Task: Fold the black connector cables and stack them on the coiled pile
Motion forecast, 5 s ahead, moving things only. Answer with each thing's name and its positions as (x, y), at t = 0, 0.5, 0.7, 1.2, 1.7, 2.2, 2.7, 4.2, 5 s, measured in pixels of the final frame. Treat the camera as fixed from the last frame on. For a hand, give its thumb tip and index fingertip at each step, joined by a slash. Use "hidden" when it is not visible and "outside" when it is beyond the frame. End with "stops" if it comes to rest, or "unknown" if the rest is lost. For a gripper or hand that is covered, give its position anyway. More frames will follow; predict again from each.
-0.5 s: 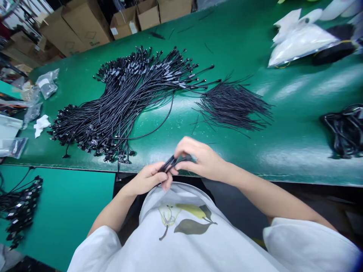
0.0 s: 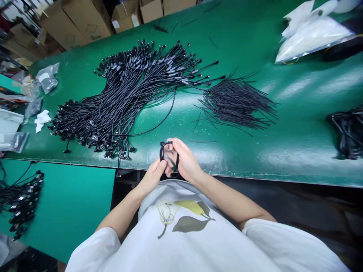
black connector cable: (169, 155) (161, 150) (161, 149) (171, 158) (177, 164) (177, 188) (185, 173) (187, 148) (173, 178)
black twist tie: hidden hidden hidden hidden hidden hidden hidden (185, 155) (175, 150)
left hand: (166, 160)/(171, 167) (153, 149)/(161, 155) (156, 150)/(165, 157) (172, 168)/(175, 168) (176, 171)/(182, 178) (180, 187)/(177, 197) (181, 172)/(180, 182) (183, 156)/(188, 154) (188, 174)/(181, 176)
right hand: (174, 138)/(170, 145) (171, 142)/(165, 149) (174, 139)/(170, 149) (172, 139)/(165, 146) (180, 137)/(170, 150) (180, 190)/(184, 186) (194, 161)/(189, 156) (187, 160)/(186, 163) (185, 173)/(186, 172)

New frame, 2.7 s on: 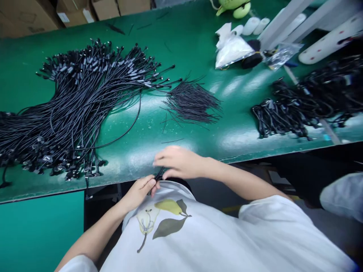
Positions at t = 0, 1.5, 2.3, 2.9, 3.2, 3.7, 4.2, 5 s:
black connector cable: (159, 176) (157, 151) (149, 184) (139, 149) (140, 156) (142, 166) (139, 158) (147, 171)
black twist tie: hidden (156, 159) (146, 156) (140, 154) (142, 153) (140, 160) hidden hidden
left hand: (154, 177)/(156, 186) (154, 160)/(159, 157) (161, 178)/(156, 180) (138, 153)/(145, 151) (139, 163)/(148, 162) (131, 163)/(139, 171) (138, 164)/(142, 159) (142, 162)/(151, 175)
right hand: (164, 164)/(160, 159) (158, 164)/(158, 166) (159, 176)/(160, 175) (142, 156)/(146, 160) (142, 147)/(147, 154) (141, 159)/(145, 162) (136, 162)/(147, 169) (139, 146)/(139, 153)

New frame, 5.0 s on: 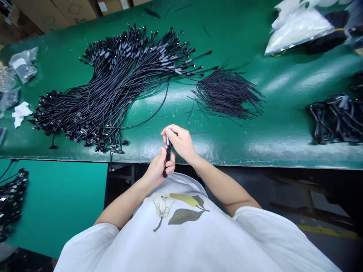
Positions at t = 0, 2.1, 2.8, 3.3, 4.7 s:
black connector cable: (153, 116) (174, 117) (102, 126) (50, 133) (138, 146)
left hand: (165, 145)/(171, 160) (164, 154)/(163, 141) unknown
right hand: (164, 129)/(162, 137) (181, 128)/(174, 116) (157, 110)/(156, 105) (135, 94)/(133, 98) (145, 136)/(148, 142)

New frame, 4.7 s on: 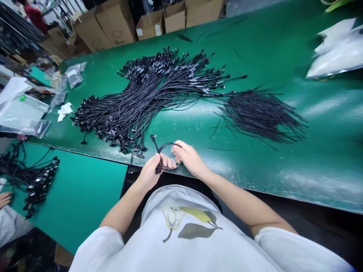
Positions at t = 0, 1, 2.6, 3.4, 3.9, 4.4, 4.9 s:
black connector cable: (165, 153) (175, 164) (193, 155) (194, 148) (185, 174) (182, 164) (179, 152)
black twist tie: hidden hidden (292, 127) hidden hidden hidden (178, 153)
left hand: (160, 153)/(164, 166) (179, 171)/(178, 176) (194, 158)/(191, 166) (189, 158)/(194, 154) (190, 169)/(190, 168) (184, 161)/(186, 166) (179, 159)/(178, 153)
right hand: (171, 145)/(172, 151) (183, 163)/(177, 150) (290, 130)/(286, 130) (196, 164)/(189, 162) unknown

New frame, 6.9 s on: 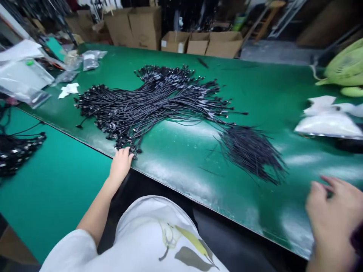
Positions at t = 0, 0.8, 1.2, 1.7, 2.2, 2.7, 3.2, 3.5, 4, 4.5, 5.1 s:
black connector cable: hidden (155, 110) (174, 76) (159, 138) (144, 118) (153, 117) (172, 153) (175, 160) (166, 166) (175, 181) (180, 184)
left hand: (133, 154)/(130, 147) (129, 129)/(127, 117) (123, 105)/(125, 109) (155, 144)/(161, 144) (104, 117)/(109, 110) (124, 120)/(130, 114) (166, 154)/(166, 162) (165, 157)/(165, 169) (171, 175)/(168, 185) (174, 185)/(173, 191) (177, 185)/(175, 192)

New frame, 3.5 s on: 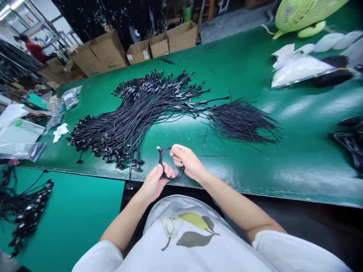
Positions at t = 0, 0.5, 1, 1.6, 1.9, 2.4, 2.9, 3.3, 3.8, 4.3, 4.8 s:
black connector cable: (170, 160) (164, 169) (177, 179) (182, 181) (181, 184) (187, 186) (188, 163) (186, 164) (184, 165) (166, 161) (173, 162)
black twist tie: hidden hidden hidden hidden hidden hidden hidden (259, 127) (238, 133) (182, 162) (172, 166)
left hand: (160, 162)/(164, 172) (172, 175)/(175, 186) (178, 184)/(182, 189) (181, 182)/(183, 190) (180, 186)/(177, 194) (185, 187)/(183, 191) (190, 168)/(189, 176) (186, 168)/(187, 176) (184, 170)/(187, 172) (167, 164)/(173, 162) (172, 167)/(176, 161)
right hand: (171, 148)/(173, 156) (167, 159)/(164, 164) (170, 157)/(167, 162) (182, 151)/(180, 156) (183, 186)/(180, 185) (191, 186)/(193, 187) (257, 130)/(255, 130) (263, 128)/(258, 128) (238, 137)/(234, 137) (184, 161)/(183, 162) (173, 168)/(172, 166)

